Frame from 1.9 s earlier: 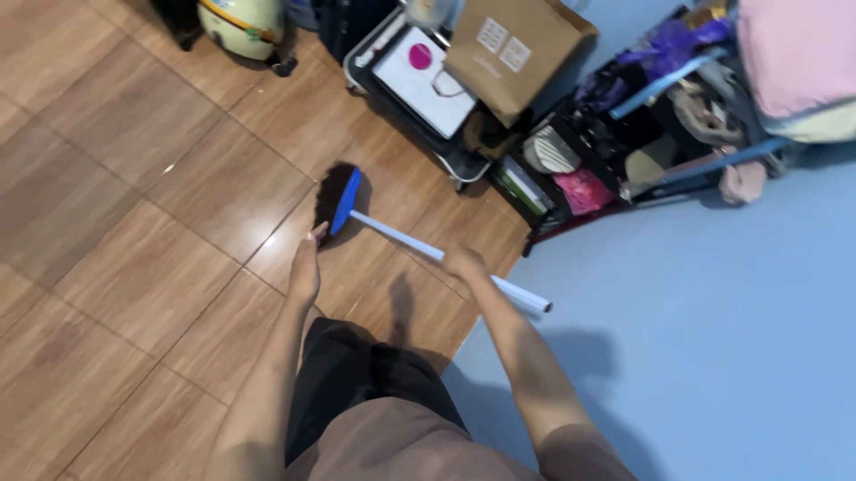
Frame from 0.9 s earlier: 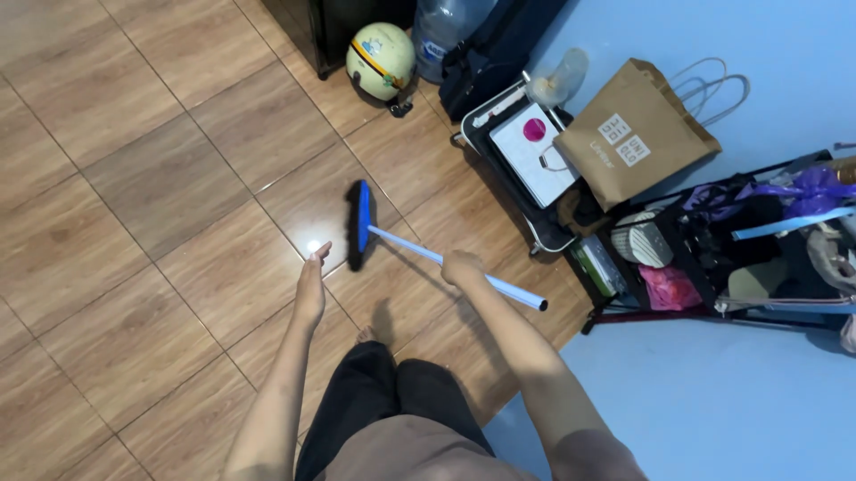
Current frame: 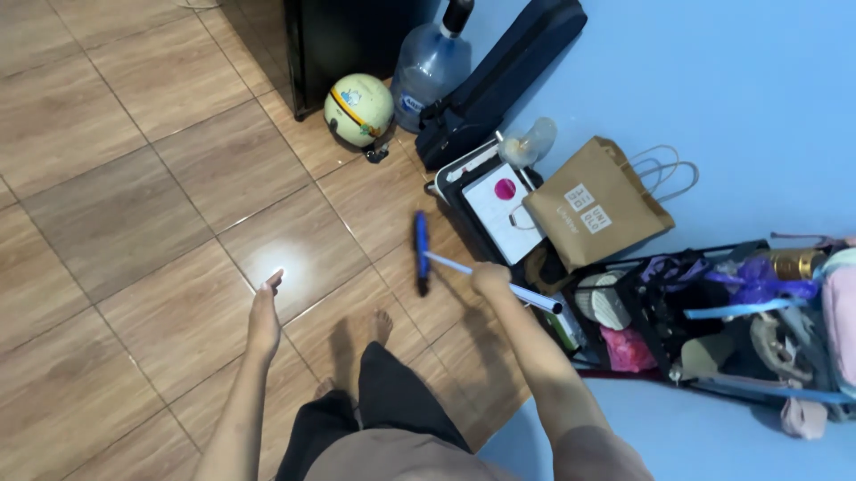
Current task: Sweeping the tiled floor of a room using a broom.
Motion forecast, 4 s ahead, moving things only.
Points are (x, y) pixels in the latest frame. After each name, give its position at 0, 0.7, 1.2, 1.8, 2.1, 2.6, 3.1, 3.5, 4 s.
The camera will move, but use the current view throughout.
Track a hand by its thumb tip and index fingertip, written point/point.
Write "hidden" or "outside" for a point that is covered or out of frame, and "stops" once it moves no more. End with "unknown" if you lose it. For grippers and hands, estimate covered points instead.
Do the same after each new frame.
blue broom with black bristles: (461, 269) (457, 178) (413, 157) (357, 128) (336, 116) (290, 70) (318, 66) (242, 73) (327, 219)
left hand: (265, 284)/(282, 272) (287, 231)/(301, 221) (245, 190)/(263, 186) (192, 138)/(214, 136) (155, 136)/(179, 133) (170, 116)/(187, 114) (185, 91)/(192, 88) (181, 160)/(180, 154) (282, 290)/(271, 281)
right hand: (479, 276)/(479, 278) (474, 182)/(475, 182) (431, 167)/(433, 162) (385, 130)/(388, 131) (359, 120)/(361, 121) (328, 68)/(329, 68) (344, 52)/(344, 54) (267, 52)/(270, 57) (328, 181)/(325, 186)

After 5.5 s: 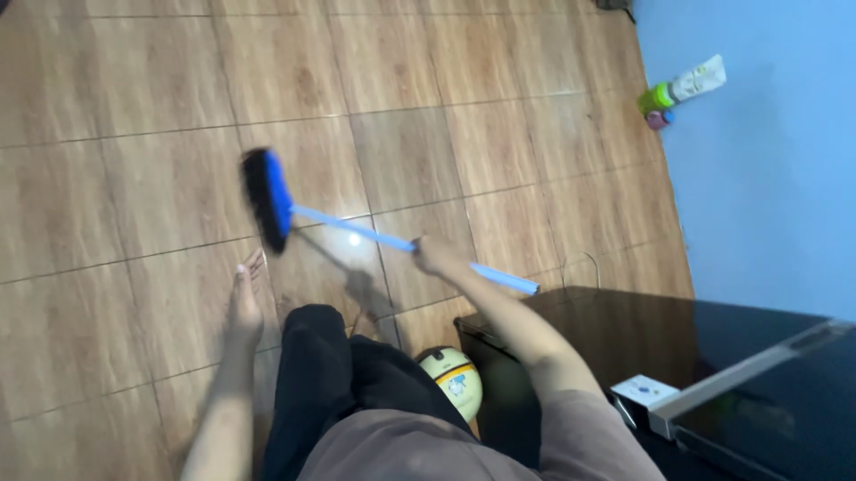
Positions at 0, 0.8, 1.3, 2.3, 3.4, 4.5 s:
blue broom with black bristles: (377, 237) (371, 207) (411, 163) (421, 117) (269, 56) outside
left hand: (240, 268)/(260, 250) (145, 213)/(175, 201) (141, 192)/(173, 181) (222, 72)/(241, 77) outside outside
right hand: (418, 254)/(413, 250) (410, 212)/(404, 210) (430, 183)/(431, 180) (453, 124)/(449, 125) (308, 63)/(298, 63) outside

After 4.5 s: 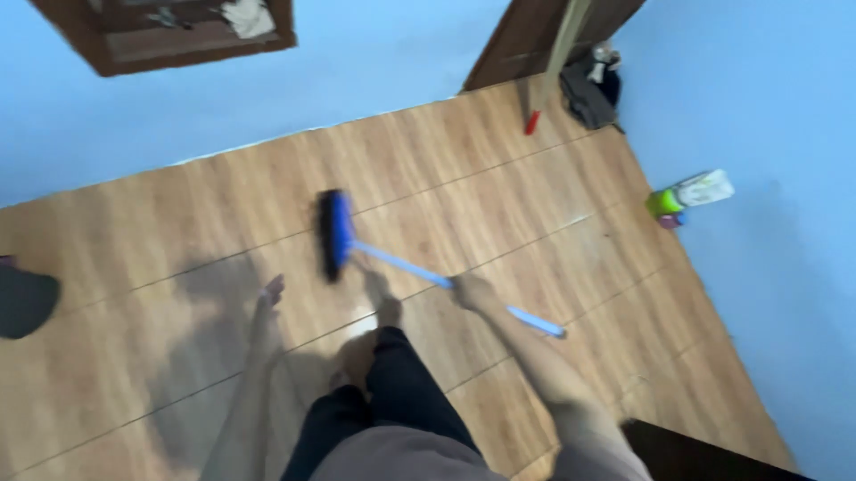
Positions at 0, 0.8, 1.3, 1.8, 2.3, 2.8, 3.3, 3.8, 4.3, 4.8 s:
blue broom with black bristles: (421, 273) (436, 225) (523, 205) (379, 188) (305, 177) (437, 153) (430, 155) (463, 178) (553, 158) (472, 129)
left hand: (263, 293)/(280, 278) (306, 206)/(317, 203) (352, 169)/(362, 169) (310, 164)/(326, 161) (225, 151)/(245, 153) (270, 100)/(287, 106) (315, 91)/(331, 102) (377, 65)/(388, 76) (446, 61)/(452, 74) (457, 50)/(462, 66)
right hand: (457, 292)/(452, 281) (472, 237)/(463, 232) (543, 218)/(542, 217) (413, 198)/(403, 196) (339, 178)/(336, 183) (455, 166)/(452, 167) (457, 172)/(451, 167) (493, 191)/(486, 191) (563, 175)/(563, 177) (492, 147)/(489, 149)

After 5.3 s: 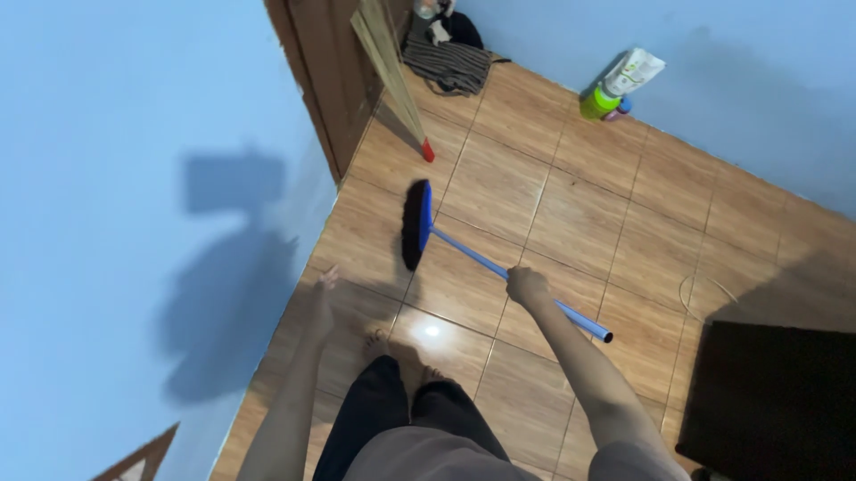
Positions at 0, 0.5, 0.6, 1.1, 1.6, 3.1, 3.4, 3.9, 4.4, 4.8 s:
blue broom with black bristles: (488, 265) (420, 257) (442, 255) (538, 272) (545, 309) (657, 376) outside outside (638, 390) outside
left hand: (318, 279)/(335, 266) (334, 247)/(352, 240) (335, 244)/(353, 236) (383, 241)/(397, 239) (429, 243)/(444, 243) (558, 304)/(558, 301) (621, 351)/(617, 350) (650, 356)/(645, 358) (636, 295)/(627, 301) (629, 282)/(623, 290)
right hand: (513, 281)/(511, 275) (445, 278)/(443, 272) (468, 275)/(466, 269) (557, 294)/(555, 290) (575, 325)/(569, 321) (679, 412)/(675, 401) outside outside (635, 424)/(635, 419) outside

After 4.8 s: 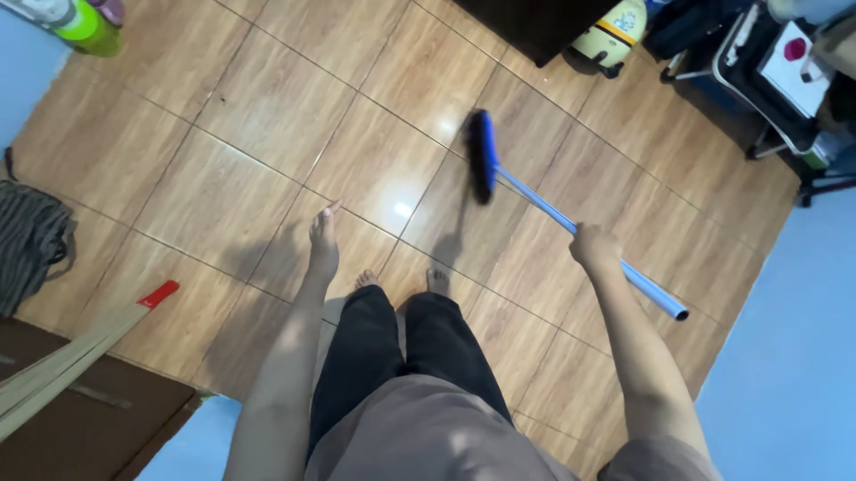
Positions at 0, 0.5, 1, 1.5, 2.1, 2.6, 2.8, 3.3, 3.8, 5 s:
blue broom with black bristles: (558, 216) (484, 247) (525, 222) (654, 186) (608, 105) (597, 58) (580, 30) (441, 64) outside outside
left hand: (326, 212)/(339, 201) (336, 212)/(353, 203) (344, 183)/(360, 173) (427, 110)/(436, 107) (486, 84)/(487, 84) (464, 53)/(472, 53) (421, 58)/(426, 60) (363, 66)/(371, 61) (307, 96)/(311, 83) outside
right hand: (579, 238)/(579, 232) (510, 273)/(507, 262) (553, 247)/(548, 237) (664, 206)/(667, 207) (622, 119)/(621, 119) (626, 71)/(622, 66) (601, 59)/(598, 60) (487, 69)/(477, 67) outside outside

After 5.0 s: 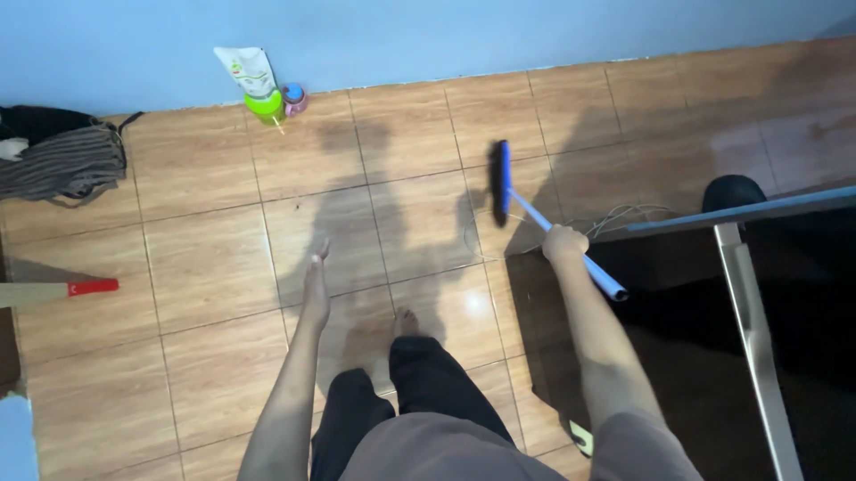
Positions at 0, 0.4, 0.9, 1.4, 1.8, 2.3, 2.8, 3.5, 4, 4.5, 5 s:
blue broom with black bristles: (540, 220) (469, 228) (404, 191) (553, 123) (504, 87) (375, 59) (269, 34) (168, 21) (139, 61) (154, 44) (165, 63)
left hand: (315, 257)/(325, 241) (328, 257)/(339, 245) (311, 187)/(324, 179) (302, 107)/(314, 104) (278, 132)/(285, 127) (287, 142)/(285, 137) (211, 146)/(216, 142) (124, 152)/(134, 143) (100, 184)/(113, 179) (95, 183)/(108, 176) (147, 214)/(147, 211)
right hand: (548, 240)/(555, 239) (481, 250)/(481, 248) (443, 206)/(441, 205) (566, 136)/(570, 138) (524, 94)/(525, 94) (392, 54)/(395, 57) (293, 23)/(293, 26) (187, 24)/(195, 12) (168, 54)/(170, 54) (192, 60)/(175, 35) (183, 43)/(176, 37)

